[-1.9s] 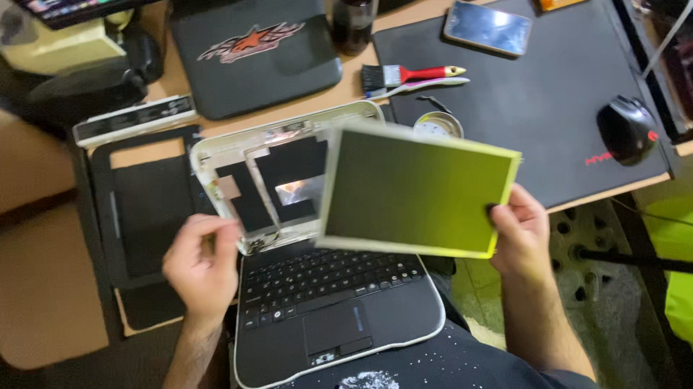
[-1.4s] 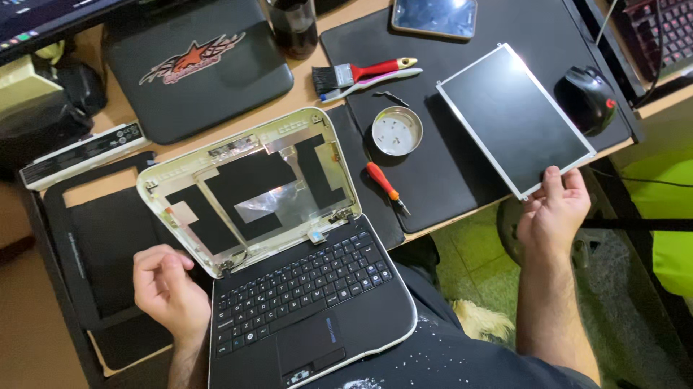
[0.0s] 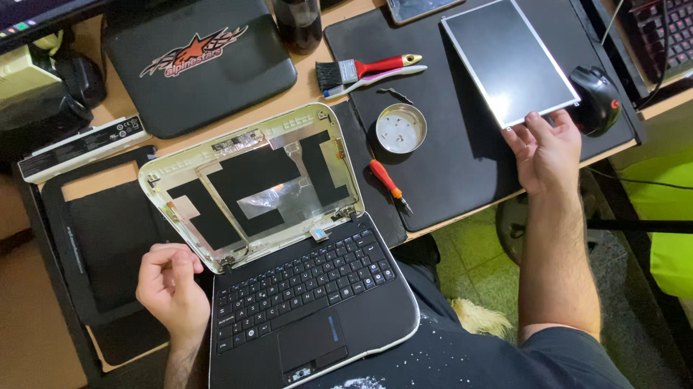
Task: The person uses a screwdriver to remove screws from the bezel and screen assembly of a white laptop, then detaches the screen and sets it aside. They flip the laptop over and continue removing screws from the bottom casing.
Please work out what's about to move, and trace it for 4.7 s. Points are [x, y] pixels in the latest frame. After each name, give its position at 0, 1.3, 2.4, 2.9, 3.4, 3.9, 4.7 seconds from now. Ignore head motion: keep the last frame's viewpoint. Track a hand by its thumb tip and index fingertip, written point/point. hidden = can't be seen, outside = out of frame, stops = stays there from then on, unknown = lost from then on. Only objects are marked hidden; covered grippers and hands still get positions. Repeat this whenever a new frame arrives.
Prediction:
silver-edged LCD screen panel: [510, 64] [490, 63] stops
white laptop: [286, 249] [286, 249] [277, 218] [278, 214] [262, 214] [267, 236] [285, 237]
left hand: [179, 251]/[188, 262] [184, 258]/[193, 272] [227, 248]/[168, 206] [224, 238]/[162, 205] [198, 240]/[142, 189] [134, 279]/[152, 222] [244, 300]/[242, 259]
right hand: [528, 113]/[536, 107] [489, 134]/[510, 121] [370, 200]/[350, 137] [356, 192]/[348, 134] [347, 193]/[342, 112] [393, 188]/[360, 142] [357, 258]/[373, 166]

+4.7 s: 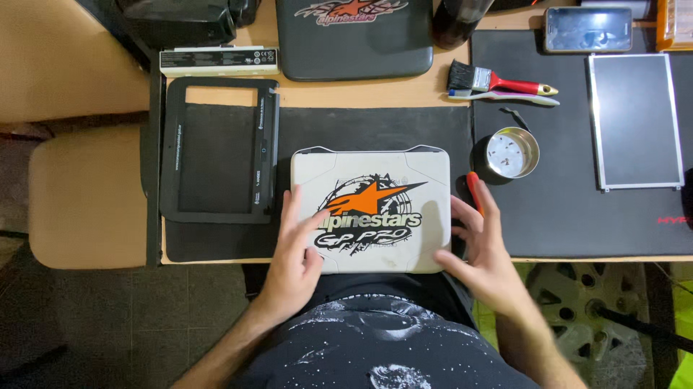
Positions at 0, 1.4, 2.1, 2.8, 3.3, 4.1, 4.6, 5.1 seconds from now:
orange-handled screwdriver: [474, 194] [474, 194] [477, 198] [418, 142] [418, 148] [418, 150] [437, 152] [417, 149]
left hand: [309, 252]/[327, 214] [320, 225]/[286, 178] [340, 224]/[331, 190] [383, 234]/[376, 184] [378, 231]/[375, 192] stops
right hand: [431, 257]/[481, 177] [403, 234]/[409, 200] [467, 204]/[491, 188] [406, 147]/[421, 120] [407, 151]/[419, 131] [420, 153]/[427, 137] [414, 150]/[426, 151] [415, 150]/[414, 134]

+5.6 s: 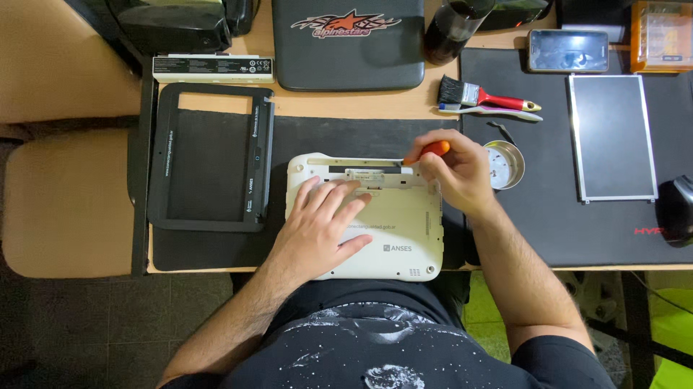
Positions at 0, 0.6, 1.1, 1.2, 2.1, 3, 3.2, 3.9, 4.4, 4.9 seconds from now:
orange-handled screwdriver: [422, 155] [415, 160] [414, 162] [414, 162] [410, 160] [415, 155] [418, 156] [535, 150] [463, 155] [442, 160]
right hand: [420, 154]/[419, 144] [409, 161]/[399, 143] [416, 162]/[402, 140] [416, 162]/[401, 141] [421, 155]/[417, 152] [404, 169]/[405, 133] [406, 160]/[405, 137] [507, 154]/[528, 147] [443, 167]/[493, 118] [427, 166]/[457, 142]

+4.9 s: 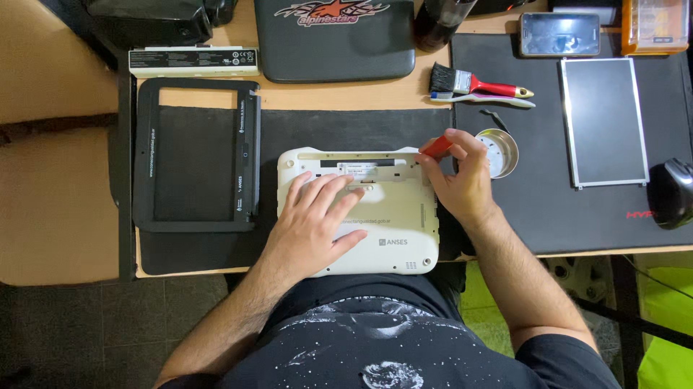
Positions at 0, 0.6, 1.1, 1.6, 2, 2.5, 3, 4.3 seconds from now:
orange-handled screwdriver: [434, 150] [436, 151] [430, 151] [434, 152] [436, 157] [434, 152] [442, 155] [540, 135]
right hand: [419, 157]/[448, 132] [421, 158]/[454, 133] [430, 148]/[442, 128] [459, 141]/[446, 117] [453, 146]/[450, 134] [465, 135]/[434, 132] [427, 156]/[438, 142] [526, 130]/[533, 127]

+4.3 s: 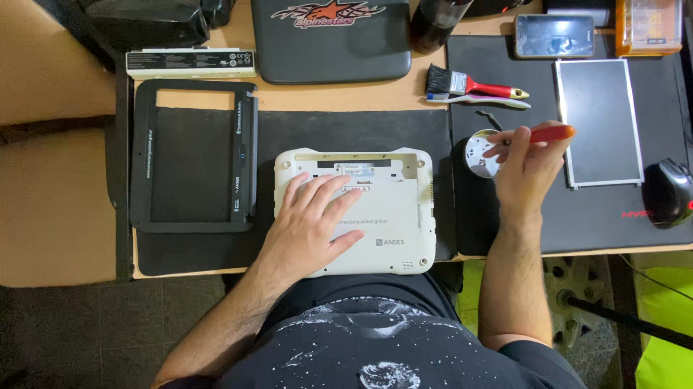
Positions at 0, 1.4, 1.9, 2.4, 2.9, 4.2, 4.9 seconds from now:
orange-handled screwdriver: [536, 136] [383, 154] [391, 153] [385, 157] [384, 156] [385, 150] [394, 146]
left hand: [363, 232]/[359, 191] [363, 233]/[350, 201] [363, 231]/[351, 201] [363, 233]/[348, 203] [363, 232]/[350, 202] stops
right hand: [523, 130]/[529, 128] [384, 158]/[387, 136] [391, 151]/[405, 135] [387, 151]/[387, 141] [393, 145]/[385, 143] [393, 142]/[380, 137] [385, 150]/[388, 128]

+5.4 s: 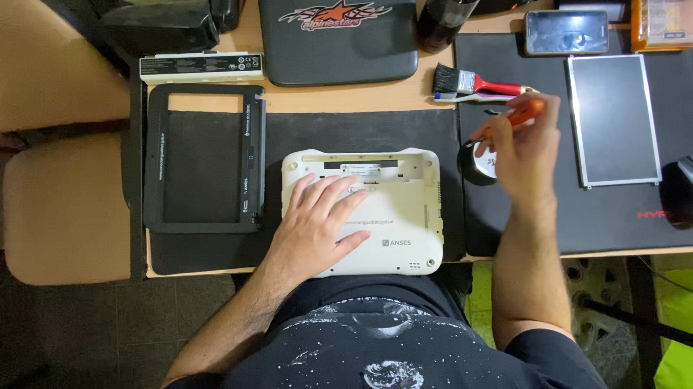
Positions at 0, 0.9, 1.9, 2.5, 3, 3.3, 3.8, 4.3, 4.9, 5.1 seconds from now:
orange-handled screwdriver: [511, 119] [398, 148] [369, 147] [372, 152] [377, 151] [379, 149] [382, 146] [383, 148] [418, 149] [501, 146]
left hand: [369, 234]/[365, 192] [371, 233]/[366, 192] [369, 232]/[357, 197] [369, 232]/[354, 200] [369, 232]/[355, 201] [369, 232]/[354, 200] [369, 231]/[352, 203] [369, 232]/[352, 203] [372, 234]/[356, 201] [368, 233]/[364, 192]
right hand: [500, 115]/[508, 103] [386, 159]/[394, 130] [375, 149]/[372, 126] [375, 153]/[369, 147] [384, 145]/[373, 132] [390, 136]/[366, 136] [372, 153]/[378, 140] [372, 151]/[372, 143] [419, 140]/[420, 136] [472, 146]/[500, 136]

